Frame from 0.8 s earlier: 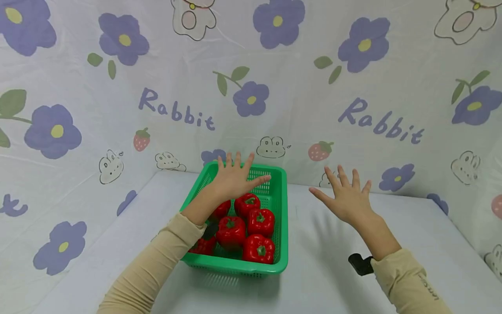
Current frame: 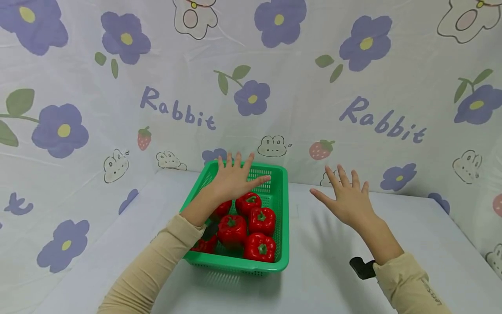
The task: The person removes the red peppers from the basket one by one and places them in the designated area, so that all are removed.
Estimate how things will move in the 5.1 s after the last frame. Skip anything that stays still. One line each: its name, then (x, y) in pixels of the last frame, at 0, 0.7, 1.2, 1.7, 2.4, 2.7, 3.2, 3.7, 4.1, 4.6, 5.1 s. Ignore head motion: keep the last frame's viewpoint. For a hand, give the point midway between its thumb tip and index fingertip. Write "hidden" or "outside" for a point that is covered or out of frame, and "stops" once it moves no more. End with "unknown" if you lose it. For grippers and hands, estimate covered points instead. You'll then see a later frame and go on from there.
right hand: (317, 176) (320, 176) (320, 177) (315, 181) (308, 181) (305, 180) (300, 182) (296, 183) (293, 184) (285, 184) (272, 188)

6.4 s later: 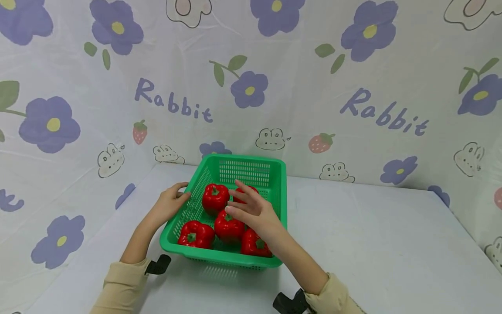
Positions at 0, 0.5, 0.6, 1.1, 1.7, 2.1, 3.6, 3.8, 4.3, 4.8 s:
right hand: (239, 190) (230, 194) (228, 195) (218, 201) (212, 207) (210, 212) (208, 219) (208, 222) stops

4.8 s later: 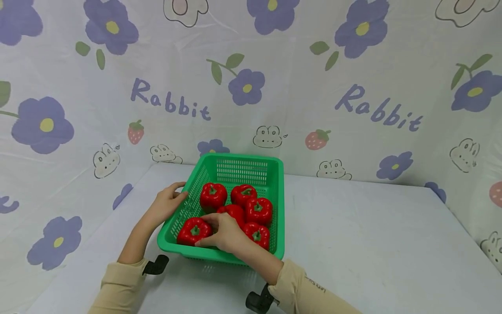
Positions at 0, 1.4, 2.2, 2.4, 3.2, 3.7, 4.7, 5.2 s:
red bell pepper: (195, 232) (200, 218) (215, 208) (218, 205) (247, 184) (267, 178) (300, 185) (308, 192)
right hand: (208, 223) (215, 207) (230, 198) (233, 195) (261, 180) (279, 174) (310, 180) (318, 186)

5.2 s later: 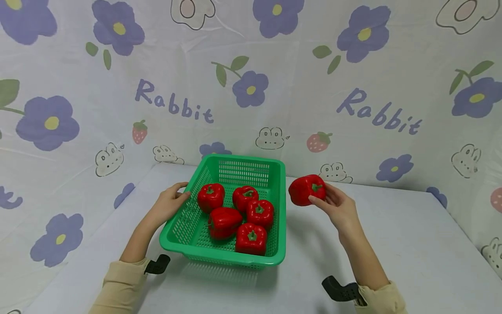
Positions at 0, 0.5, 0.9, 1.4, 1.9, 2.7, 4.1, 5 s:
red bell pepper: (307, 190) (313, 198) (317, 199) (319, 202) (318, 209) (316, 205) (311, 203) (309, 205)
right hand: (317, 185) (322, 193) (325, 197) (326, 202) (325, 203) (323, 199) stops

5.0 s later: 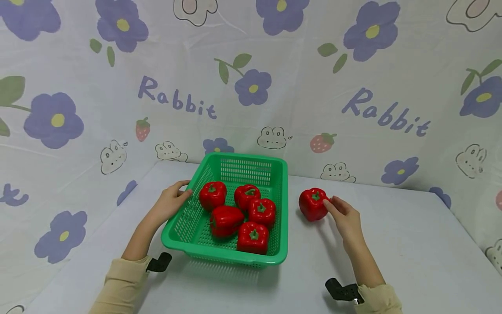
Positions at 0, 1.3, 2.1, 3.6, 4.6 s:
right hand: (327, 194) (317, 182) (300, 178) (278, 181) (257, 181)

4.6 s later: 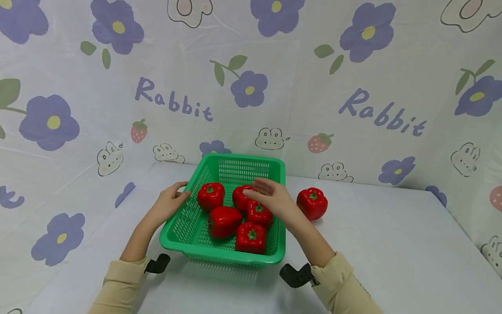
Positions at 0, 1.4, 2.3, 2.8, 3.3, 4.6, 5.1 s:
right hand: (254, 182) (233, 193) (227, 195) (227, 198) (228, 202) (228, 206) (228, 212)

